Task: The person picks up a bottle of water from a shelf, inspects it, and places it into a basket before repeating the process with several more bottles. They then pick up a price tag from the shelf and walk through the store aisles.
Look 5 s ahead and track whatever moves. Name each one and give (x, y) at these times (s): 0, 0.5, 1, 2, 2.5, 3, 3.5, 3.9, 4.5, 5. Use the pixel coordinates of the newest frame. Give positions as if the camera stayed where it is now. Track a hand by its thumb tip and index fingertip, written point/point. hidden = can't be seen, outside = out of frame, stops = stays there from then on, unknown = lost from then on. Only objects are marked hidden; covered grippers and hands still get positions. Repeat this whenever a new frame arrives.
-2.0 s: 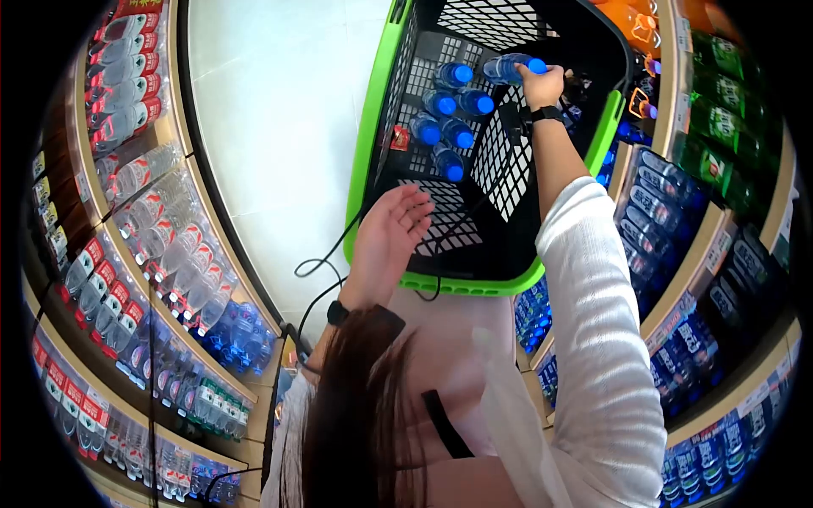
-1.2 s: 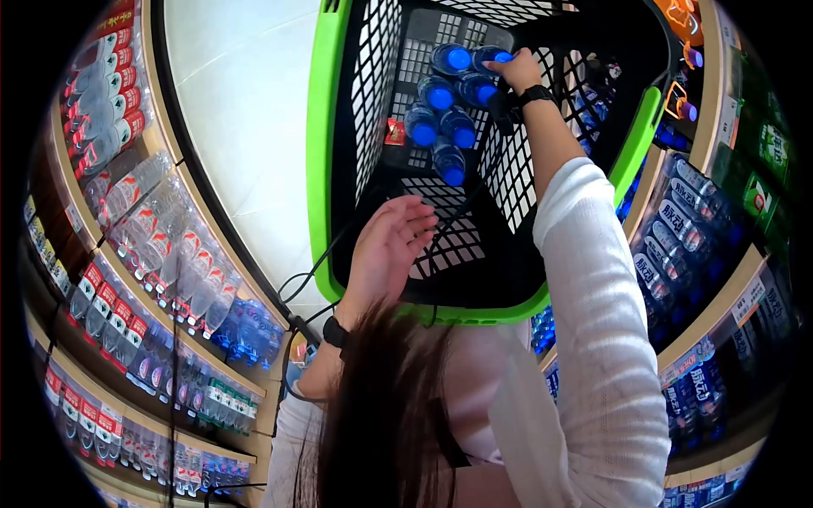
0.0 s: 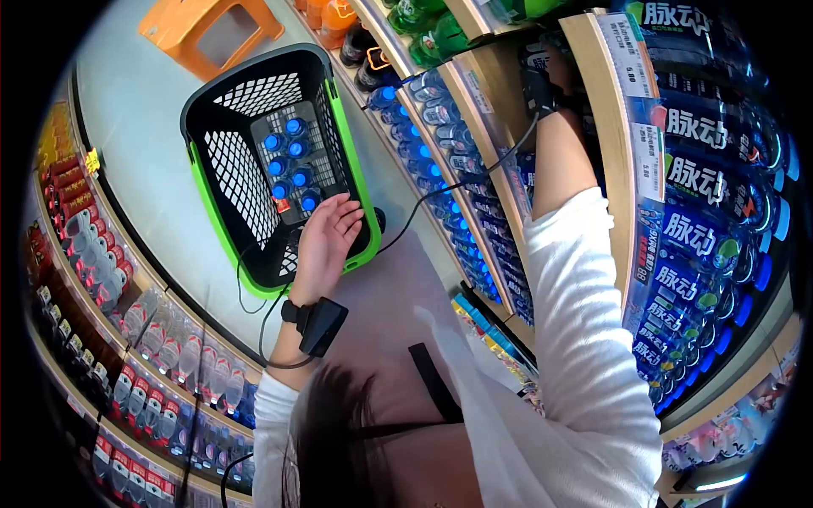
blue-capped Mizone drink bottle: (539, 61) (533, 70) (475, 127) (279, 272) (277, 285) (269, 262) (236, 144) (261, 128) (258, 131) (266, 125)
left hand: (330, 204)/(347, 198) (313, 211)/(328, 204) (291, 225)/(313, 216) (266, 304)/(258, 276) (265, 308)/(278, 285) (263, 293)/(256, 265) (245, 264)/(255, 252) (259, 239)/(266, 229) stops
right hand: (539, 48)/(554, 37) (540, 65)/(542, 62) (503, 131)/(474, 112) (328, 201)/(306, 201) (299, 227)/(270, 219) (277, 222)/(288, 214) (241, 135)/(258, 123) (257, 125)/(272, 110) (252, 128)/(266, 116) (279, 109)/(291, 102)

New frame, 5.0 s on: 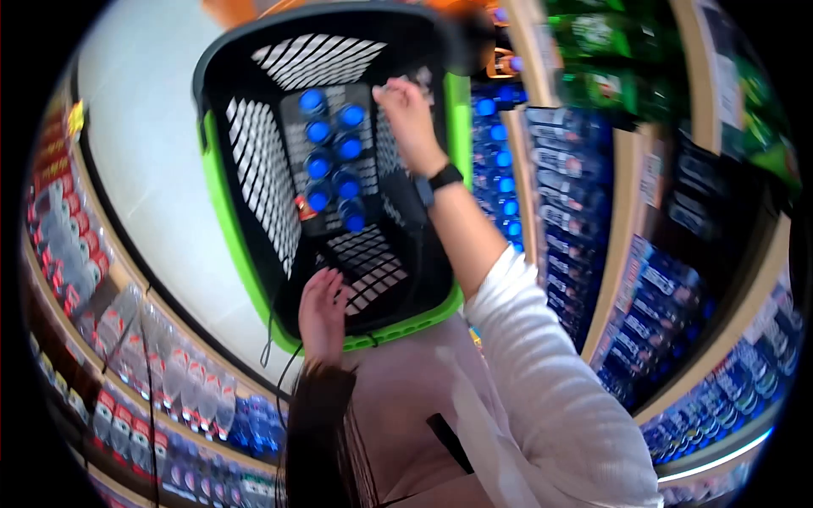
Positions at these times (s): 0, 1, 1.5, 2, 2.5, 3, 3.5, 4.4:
blue-capped Mizone drink bottle: hidden (687, 119) (692, 137) (698, 163) (649, 315) (526, 375) (527, 388) (562, 386)
left hand: (317, 284)/(323, 271) (446, 341)/(452, 324) (455, 327)/(460, 312) (469, 348)/(480, 330) (496, 407)/(499, 363) (500, 437)/(486, 376) (489, 422)/(465, 374) (521, 401)/(496, 380)
right hand: (374, 94)/(387, 87) (675, 116)/(686, 112) (668, 106)/(676, 100) (698, 160)/(691, 150) (648, 338)/(634, 294) (541, 396)/(526, 348) (634, 334)/(594, 333) (658, 339)/(621, 354)

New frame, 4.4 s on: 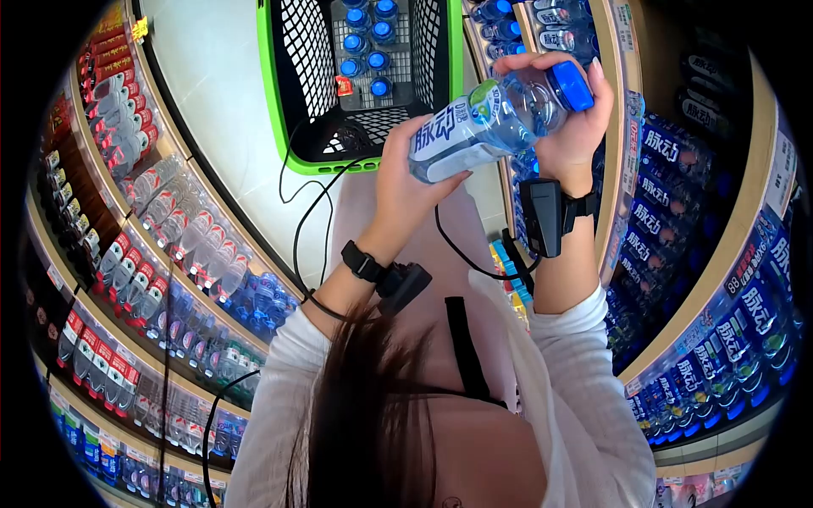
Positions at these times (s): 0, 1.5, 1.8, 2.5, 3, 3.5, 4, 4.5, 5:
blue-capped Mizone drink bottle: (493, 123) (478, 128) (465, 132) (389, 135) (344, 99) (349, 90) stops
left hand: (465, 175)/(429, 122) (429, 158)/(456, 153) (402, 149)/(449, 144) (331, 149)/(358, 141) (231, 180)/(245, 167) (239, 163)/(249, 159) (236, 141)/(247, 133) (336, 84)/(356, 76) (386, 106)/(401, 97)
right hand: (595, 67)/(536, 59) (531, 66)/(521, 53) (505, 75)/(493, 64) (400, 107)/(415, 89) (343, 101)/(366, 90) (343, 95)/(365, 86) (364, 75)/(379, 77) (709, 88)/(706, 85) (710, 92)/(711, 101)

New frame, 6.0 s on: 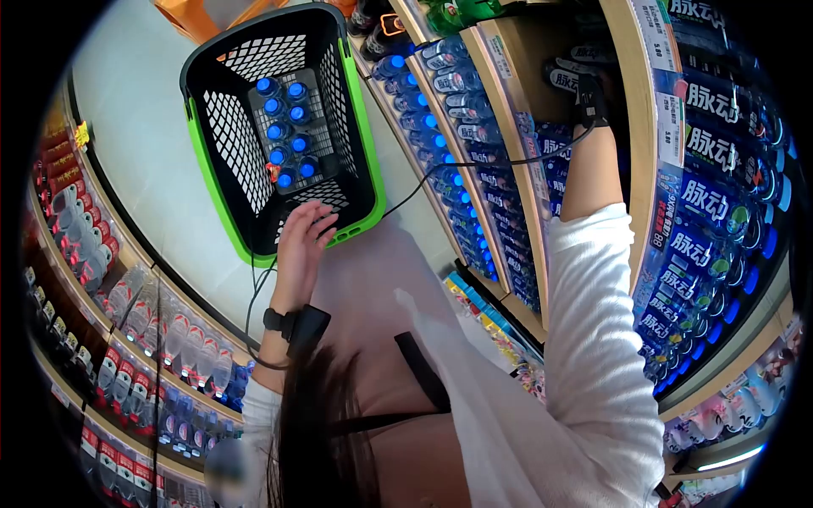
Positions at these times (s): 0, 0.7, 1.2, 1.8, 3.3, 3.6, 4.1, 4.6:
blue-capped Mizone drink bottle: (574, 79) (434, 139) (408, 194) (409, 215) (403, 207) (403, 206) (394, 208) (299, 193)
left hand: (309, 214)/(319, 203) (311, 189)/(337, 170) (364, 223)/(357, 207) (352, 240)/(373, 223) (374, 235)/(404, 231) (376, 231)/(410, 231) (358, 234)/(389, 232) (268, 257)/(287, 243)
right hand: (594, 65)/(595, 67) (475, 150)/(462, 125) (457, 179)/(440, 162) (476, 182)/(437, 174) (445, 156)/(433, 157) (444, 158)/(433, 154) (404, 174)/(394, 163) (295, 183)/(309, 168)

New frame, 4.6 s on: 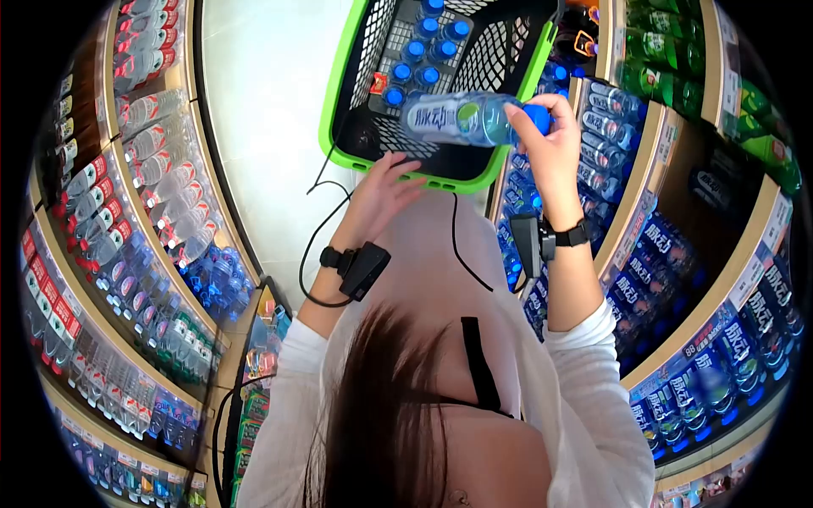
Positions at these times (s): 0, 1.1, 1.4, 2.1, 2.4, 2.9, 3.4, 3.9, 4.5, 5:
blue-capped Mizone drink bottle: (470, 119) (465, 16) stops
blue-capped Mizone drink bottle: (714, 190) (714, 190) (714, 190) (714, 190) (714, 184) (708, 177) (685, 175) (582, 181) (547, 169) (539, 166)
left hand: (385, 155)/(408, 156) (325, 59)/(340, 58) (331, 57)/(344, 57) (461, 96)/(470, 104) (456, 109)/(464, 116) (458, 111)/(466, 117) (495, 113)/(504, 119) (537, 191)/(534, 166) (484, 201)/(476, 158) (481, 195)/(476, 146)
right hand: (508, 110)/(528, 109) (459, 8)/(473, 9) (468, 5)/(476, 7) (712, 198)/(711, 199) (713, 181)/(710, 185) (719, 175)/(711, 178) (709, 193)/(699, 170) (597, 203)/(581, 156) (628, 175)/(609, 142) (624, 172)/(601, 133)

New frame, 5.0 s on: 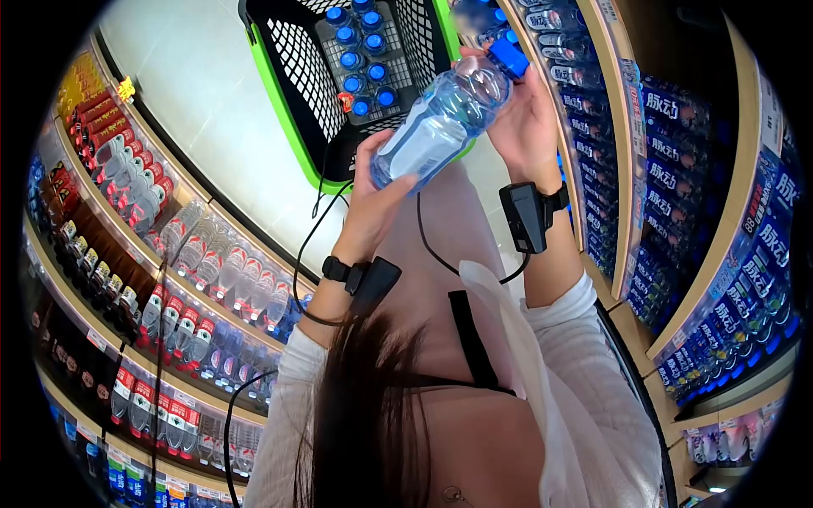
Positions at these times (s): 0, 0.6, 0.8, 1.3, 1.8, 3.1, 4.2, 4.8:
blue-capped Mizone drink bottle: (445, 119) (445, 122) (457, 125) (483, 137) (506, 144) (530, 147) (542, 159) (558, 164)
left hand: (413, 176)/(393, 135) (368, 142)/(421, 142) (394, 161)/(421, 143) (432, 179)/(439, 149) (456, 185)/(460, 151) (509, 190)/(493, 162) (541, 188)/(517, 156) (556, 191)/(537, 161)
right hand: (536, 65)/(487, 44) (527, 49)/(471, 40) (541, 55)/(476, 43) (573, 74)/(493, 61) (585, 87)/(517, 75) (571, 87)/(546, 90) (557, 106)/(541, 110) (572, 113)/(556, 111)

